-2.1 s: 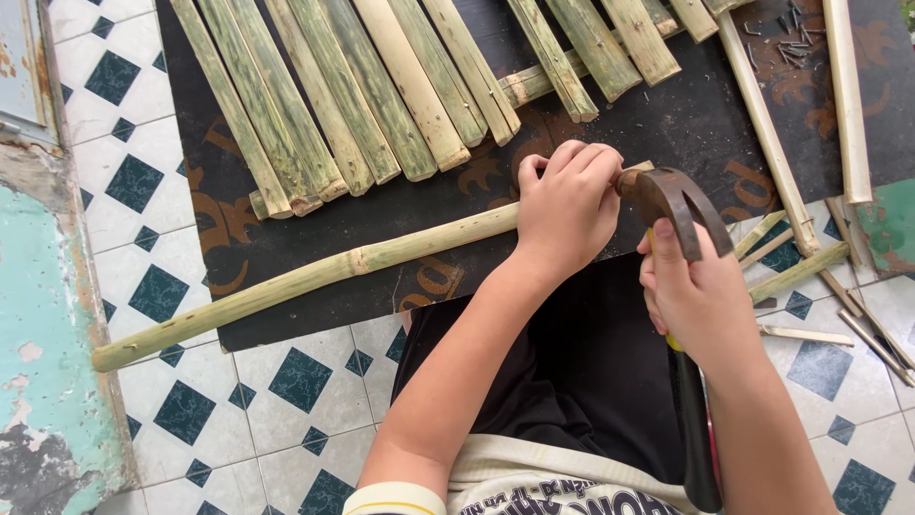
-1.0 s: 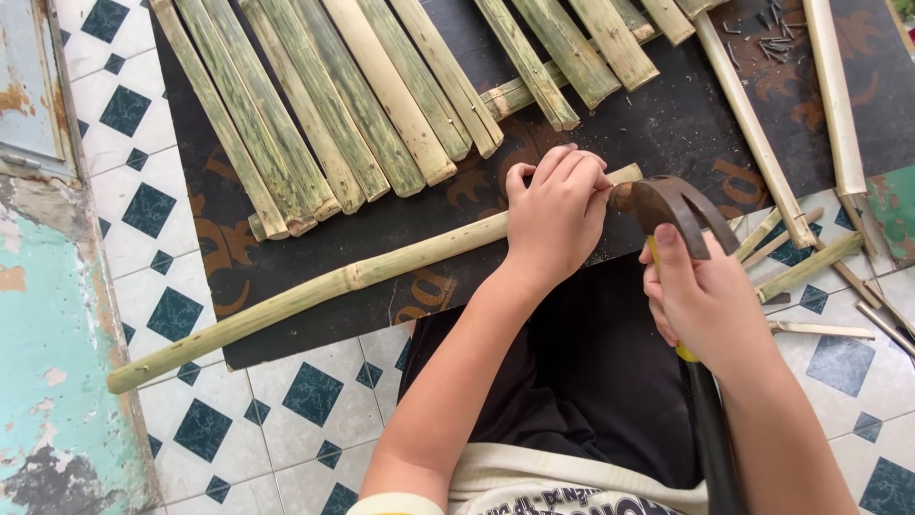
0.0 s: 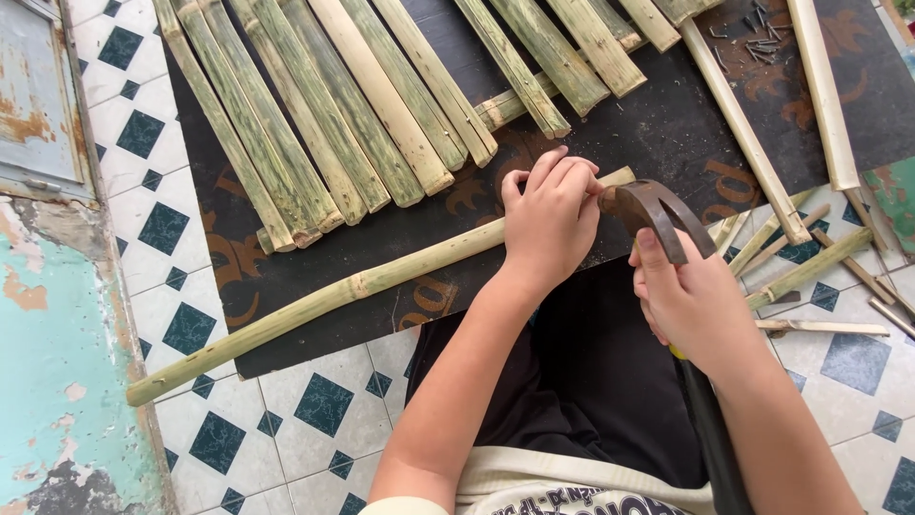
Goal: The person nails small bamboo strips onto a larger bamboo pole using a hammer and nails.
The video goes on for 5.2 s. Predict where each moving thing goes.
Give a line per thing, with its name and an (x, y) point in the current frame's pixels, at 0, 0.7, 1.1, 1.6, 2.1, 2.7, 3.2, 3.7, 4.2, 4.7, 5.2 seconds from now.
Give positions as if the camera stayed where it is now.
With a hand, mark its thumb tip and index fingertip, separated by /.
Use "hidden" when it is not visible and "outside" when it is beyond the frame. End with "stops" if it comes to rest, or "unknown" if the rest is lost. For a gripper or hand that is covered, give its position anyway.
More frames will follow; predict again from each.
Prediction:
right hand: (646, 233)/(636, 271) (651, 229)/(640, 270) (646, 222)/(631, 278) (660, 222)/(634, 276) (650, 231)/(628, 272) (641, 230)/(627, 273) (650, 227)/(628, 273) (662, 226)/(635, 271) (675, 217)/(636, 262) (668, 224)/(635, 266) (658, 226)/(628, 266)

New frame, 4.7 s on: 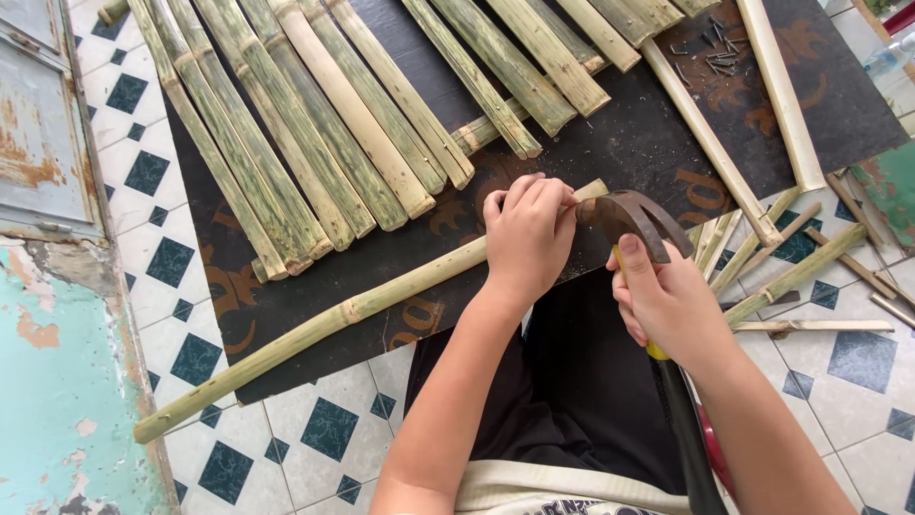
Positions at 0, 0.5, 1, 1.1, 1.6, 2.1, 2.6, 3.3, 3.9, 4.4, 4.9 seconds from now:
claw hammer with black and yellow handle: (663, 326) (658, 327) (645, 325) (648, 324) (653, 322) (654, 325) (655, 325) (652, 327) (656, 329) (655, 335) (662, 334)
right hand: (637, 235)/(611, 276) (627, 237)/(605, 277) (609, 243)/(593, 276) (623, 236)/(600, 274) (619, 237)/(606, 273) (622, 238)/(606, 278) (625, 236)/(608, 273) (614, 233)/(603, 279) (621, 239)/(603, 278) (613, 245)/(618, 310) (626, 247)/(614, 289)

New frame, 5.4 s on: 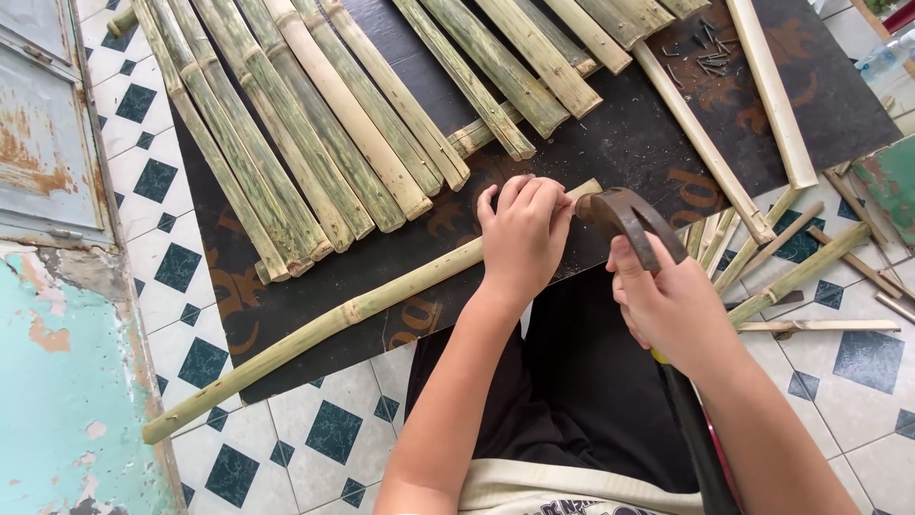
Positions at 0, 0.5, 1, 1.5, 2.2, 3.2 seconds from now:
claw hammer with black and yellow handle: (663, 326) (676, 323) (666, 321) (641, 323) (649, 331) (665, 332)
right hand: (627, 238)/(611, 277) (643, 231)/(626, 273) (639, 225)/(617, 266) (605, 237)/(594, 275) (607, 237)/(606, 291) (627, 237)/(611, 289)

